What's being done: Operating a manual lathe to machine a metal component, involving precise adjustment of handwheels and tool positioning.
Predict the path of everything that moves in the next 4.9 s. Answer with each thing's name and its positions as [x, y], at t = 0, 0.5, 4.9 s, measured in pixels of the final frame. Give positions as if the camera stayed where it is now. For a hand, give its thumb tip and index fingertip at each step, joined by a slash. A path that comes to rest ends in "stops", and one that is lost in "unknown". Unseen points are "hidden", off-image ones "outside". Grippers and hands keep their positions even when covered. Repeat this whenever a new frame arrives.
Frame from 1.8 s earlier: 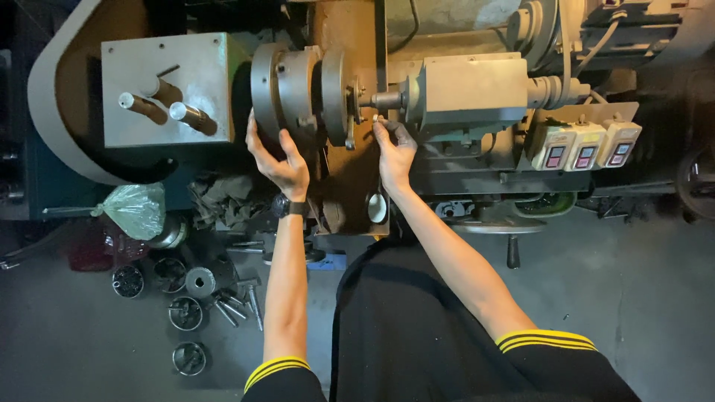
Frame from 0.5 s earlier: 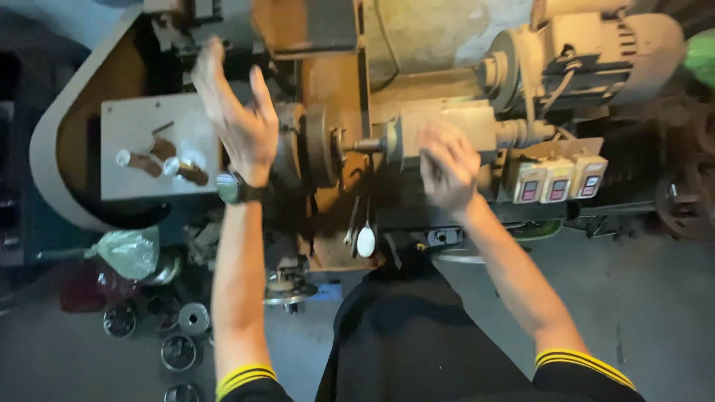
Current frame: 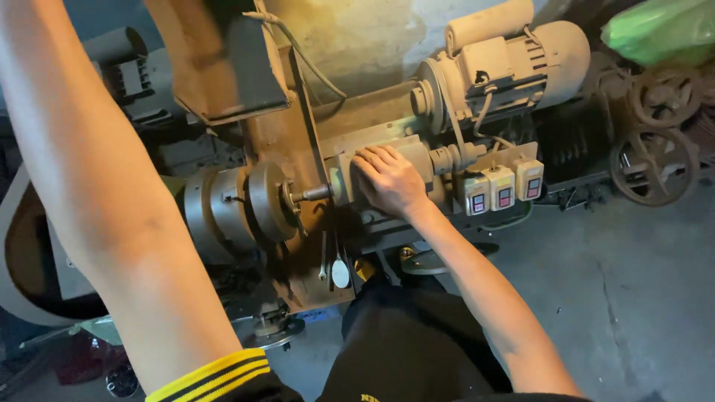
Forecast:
curved grey-green chuck guard: hidden [158, 147] [232, 244]
small metal handwheel: [275, 333] [275, 333] [265, 346]

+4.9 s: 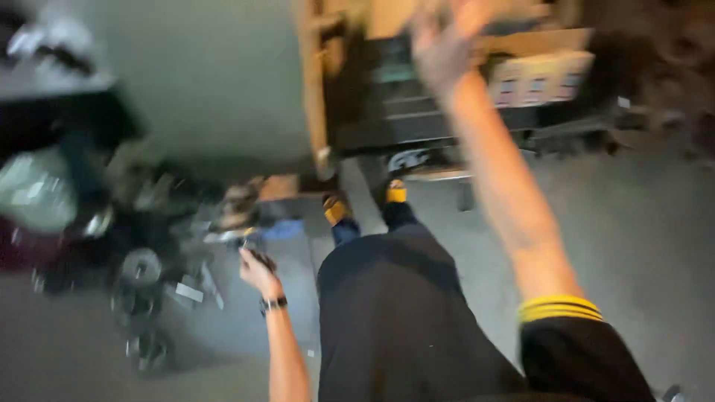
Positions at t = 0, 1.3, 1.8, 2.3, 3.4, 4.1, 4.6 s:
small metal handwheel: [237, 233] [260, 229] [260, 229] [255, 227] [248, 228] stops
left hand: [241, 249]/[256, 256] [472, 152]/[466, 137] [260, 262]/[259, 261] [233, 223]/[217, 241] [226, 227]/[208, 241] [227, 228]/[214, 240] [227, 228]/[214, 240]

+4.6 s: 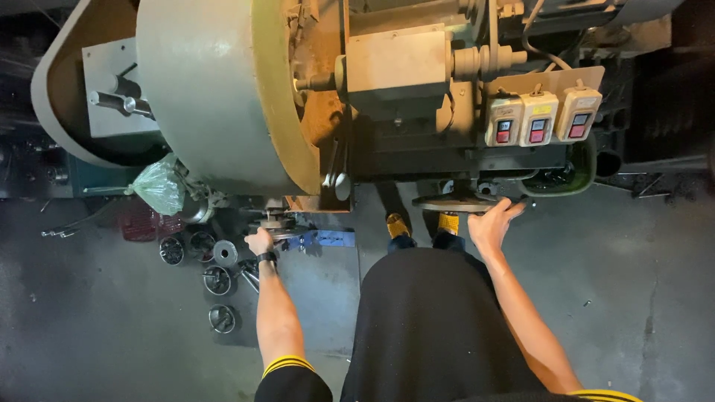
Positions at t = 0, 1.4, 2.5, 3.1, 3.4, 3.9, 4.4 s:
sliding carriage with boxy spindle head: [397, 67] [399, 66] [401, 63] [410, 62] [403, 66] [402, 60] [412, 63]
left hand: [262, 229]/[252, 237] [263, 228]/[255, 236] [285, 234]/[250, 235] stops
right hand: [476, 219]/[497, 205] [486, 221]/[505, 205] [417, 220]/[425, 225] [510, 224]/[510, 226] [454, 225]/[455, 228] [429, 227]/[433, 226] [508, 219]/[508, 226]

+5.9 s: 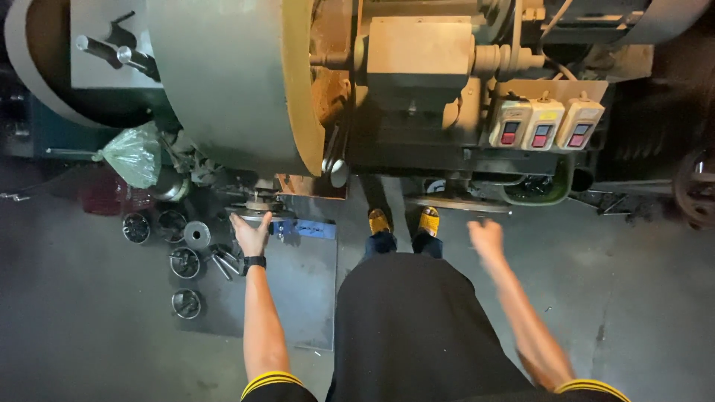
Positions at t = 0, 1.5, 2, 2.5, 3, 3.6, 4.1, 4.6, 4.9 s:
sliding carriage with boxy spindle head: [419, 53] [420, 54] [412, 53] [426, 54] [413, 55] [419, 56] [414, 55] [391, 57] [398, 55]
left hand: [272, 215]/[232, 213] [261, 216]/[230, 215] [263, 217]/[231, 215] [263, 216]/[231, 215] [264, 217]/[232, 216] [261, 215]/[228, 215] [343, 245]/[338, 239] [426, 231]/[424, 219] [425, 225]/[421, 215]
right hand: [469, 225]/[470, 232] [470, 227]/[470, 231] [412, 221]/[416, 225] [495, 225]/[496, 232] [404, 217]/[413, 222] [489, 227]/[488, 230] [422, 220]/[424, 226] [435, 223]/[435, 224] [496, 225]/[501, 226]

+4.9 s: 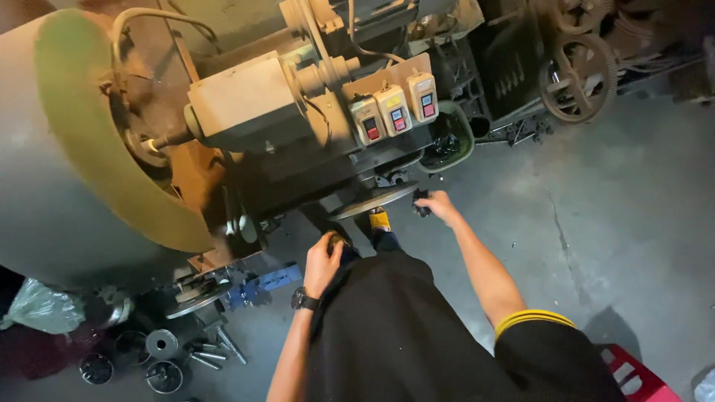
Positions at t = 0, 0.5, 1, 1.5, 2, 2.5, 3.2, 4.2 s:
curved grey-green chuck guard: [78, 156] [78, 156] [78, 156] [78, 156] [78, 156] [78, 156] [50, 173] outside
sliding carriage with boxy spindle head: [246, 100] [244, 96] [244, 96] [244, 96] [244, 96] [244, 96] [244, 96] [270, 100]
left hand: [342, 241]/[336, 232] [384, 171]/[379, 140] [369, 158]/[371, 129] [370, 154]/[372, 125] [372, 153]/[374, 125] [256, 251]/[229, 251] [175, 241]/[100, 279] outside
right hand: [414, 204]/[420, 203] [410, 155]/[410, 128] [400, 153]/[397, 119] [395, 149]/[390, 117] [399, 145]/[393, 116] [393, 134]/[387, 128] [108, 50]/[118, 48] [396, 199]/[392, 198]

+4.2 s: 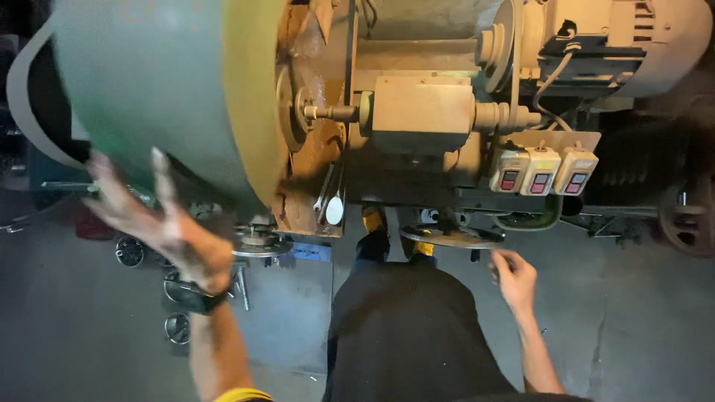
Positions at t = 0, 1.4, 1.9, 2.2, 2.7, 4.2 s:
short shiny metal cylinder: [144, 125] [144, 125] [137, 129] [135, 135] [345, 250] [319, 108]
round metal lathe chuck: [293, 109] [293, 109] [293, 109] [293, 109] [293, 109] [269, 43]
sliding carriage with boxy spindle head: [421, 112] [478, 128] [516, 119] stops
left hand: [160, 144]/[90, 139] [86, 53]/[83, 55] [158, 131]/[140, 123] [156, 135]/[144, 126] [339, 259]/[342, 230] [224, 56]/[223, 44]
right hand: [494, 256]/[490, 254] [493, 264]/[499, 265] [442, 276]/[440, 276] [500, 277]/[505, 280] [346, 261]/[348, 239] [315, 106]/[320, 91]

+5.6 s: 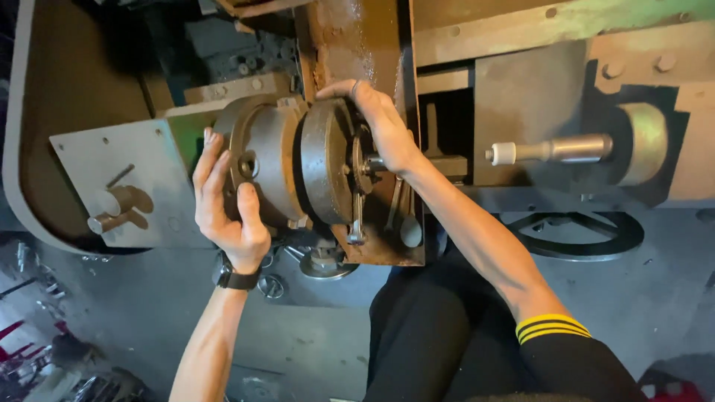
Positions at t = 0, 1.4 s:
round metal lathe chuck: [293, 162] [297, 191]
left hand: [244, 180]/[228, 148] [231, 210]/[208, 204]
right hand: [358, 81]/[316, 93] [406, 246]/[413, 241]

